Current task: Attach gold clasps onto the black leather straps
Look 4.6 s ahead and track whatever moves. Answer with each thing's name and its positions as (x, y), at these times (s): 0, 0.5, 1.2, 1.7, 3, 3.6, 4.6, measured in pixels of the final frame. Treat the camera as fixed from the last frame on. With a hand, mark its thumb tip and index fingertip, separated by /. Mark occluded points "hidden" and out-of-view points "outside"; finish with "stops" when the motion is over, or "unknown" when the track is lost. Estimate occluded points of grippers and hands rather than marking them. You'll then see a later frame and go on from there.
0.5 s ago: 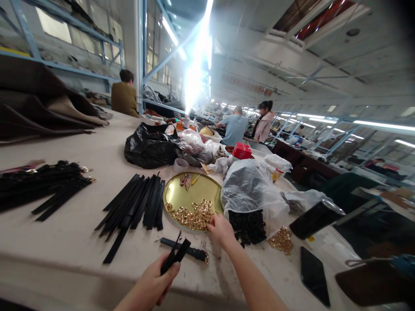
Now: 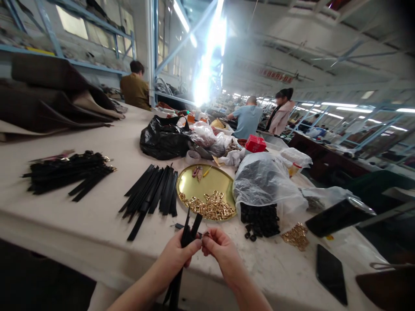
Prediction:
bunch of black leather straps: (184, 251) (177, 260) (178, 262) (189, 257) (186, 255) (186, 258) (187, 261)
gold clasp: (203, 236) (201, 244) (197, 251) hidden (206, 243) (194, 255) (198, 262)
left hand: (201, 239)/(196, 239) (197, 249)/(194, 246) (194, 250)/(192, 245) (188, 266)/(196, 256) (194, 256)/(191, 258) (200, 261)/(195, 263) (200, 262)/(195, 271)
right hand: (203, 238)/(206, 239) (203, 244)/(196, 253) (199, 251)/(192, 244) (188, 268)/(184, 264) (210, 246)/(212, 243) (200, 256)/(200, 258) (204, 254)/(199, 262)

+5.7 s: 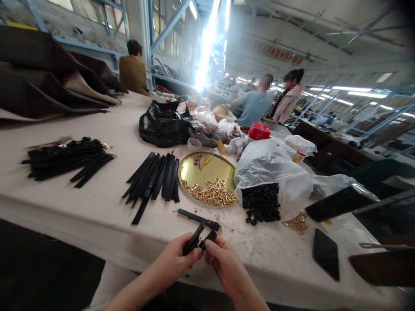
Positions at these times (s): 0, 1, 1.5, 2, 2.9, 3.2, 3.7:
left hand: (203, 252)/(200, 250) (204, 249)/(201, 250) (201, 254)/(203, 252) (205, 253)/(198, 256) (204, 248)/(199, 245) (208, 241)/(204, 239) (206, 241)/(203, 241)
right hand: (205, 242)/(203, 245) (205, 244)/(204, 246) (204, 245)/(203, 247) (207, 250)/(203, 249) (212, 247)/(205, 255) (247, 223)/(243, 221) (237, 226)/(235, 224)

